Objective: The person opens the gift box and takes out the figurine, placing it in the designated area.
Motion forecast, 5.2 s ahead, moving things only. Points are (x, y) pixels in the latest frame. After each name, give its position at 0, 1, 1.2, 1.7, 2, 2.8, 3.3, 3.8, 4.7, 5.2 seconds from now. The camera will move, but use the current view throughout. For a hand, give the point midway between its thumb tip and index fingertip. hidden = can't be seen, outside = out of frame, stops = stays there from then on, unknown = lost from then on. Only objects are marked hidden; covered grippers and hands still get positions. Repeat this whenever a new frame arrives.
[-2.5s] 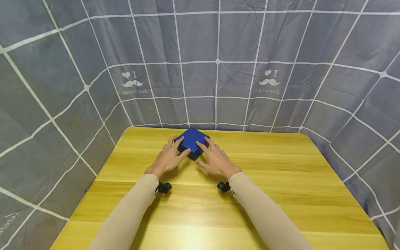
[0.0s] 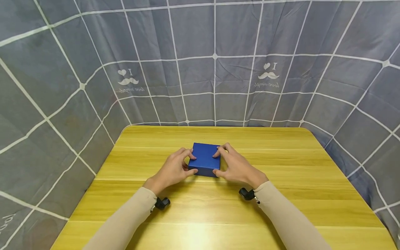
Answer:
blue gift box lid: (205, 156) (212, 165) (214, 167) (218, 170) (221, 172) stops
blue gift box base: (205, 165) (212, 174) (214, 176) (218, 179) (222, 181) stops
left hand: (195, 166) (201, 175) (203, 177) (207, 180) (210, 183) (211, 184) (211, 184) (211, 178) stops
right hand: (211, 165) (219, 173) (220, 175) (225, 178) (228, 180) (230, 181) stops

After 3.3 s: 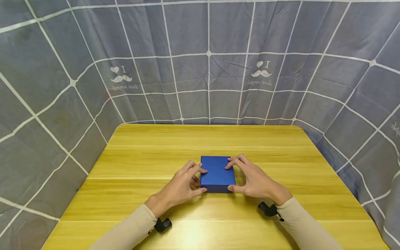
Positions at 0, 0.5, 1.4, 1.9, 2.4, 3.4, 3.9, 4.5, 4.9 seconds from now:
blue gift box lid: (217, 171) (218, 170) (218, 171) (218, 171) (218, 169) (208, 160) (198, 150) (186, 146) (181, 143)
left hand: (206, 181) (205, 176) (207, 174) (207, 174) (207, 173) (199, 161) (186, 148) (173, 143) (168, 144)
right hand: (224, 179) (224, 179) (225, 181) (225, 181) (226, 180) (217, 163) (210, 147) (198, 144) (193, 146)

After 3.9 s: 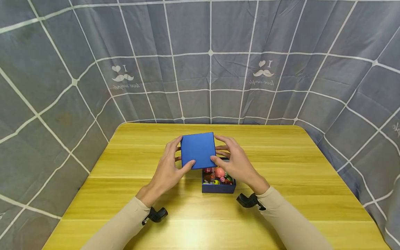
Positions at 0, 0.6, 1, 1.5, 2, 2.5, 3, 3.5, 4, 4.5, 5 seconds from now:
blue gift box lid: (198, 151) (187, 146) (181, 143) (177, 148) (176, 153) (177, 157) stops
left hand: (186, 148) (173, 143) (169, 144) (165, 150) (163, 162) (163, 166) (175, 166) (195, 168) (208, 172) (212, 171) (212, 171)
right hand: (210, 147) (198, 144) (194, 146) (189, 151) (188, 161) (188, 165) (195, 164) (204, 166) (211, 168) (213, 170) (214, 174)

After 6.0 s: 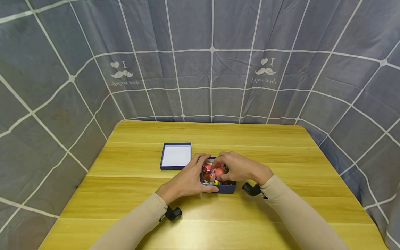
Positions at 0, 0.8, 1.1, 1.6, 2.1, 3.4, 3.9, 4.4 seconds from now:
right hand: (214, 174) (215, 174) (215, 174) (215, 174) (215, 173) (215, 173) (217, 168) (219, 165)

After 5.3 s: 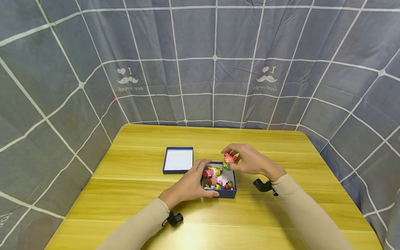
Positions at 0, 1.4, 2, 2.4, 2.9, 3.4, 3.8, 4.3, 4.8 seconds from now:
pink pig figurine with green base: (228, 162) (242, 154) stops
right hand: (224, 160) (239, 152) (240, 154) (240, 154) (240, 153) (239, 152) (235, 153) (226, 163) (218, 171)

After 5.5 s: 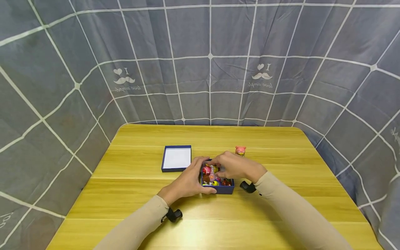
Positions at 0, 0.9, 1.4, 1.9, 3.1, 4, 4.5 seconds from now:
pink, red and yellow figurine: (209, 169) (210, 171) (210, 172) (211, 172) (214, 169) (216, 167) (217, 166)

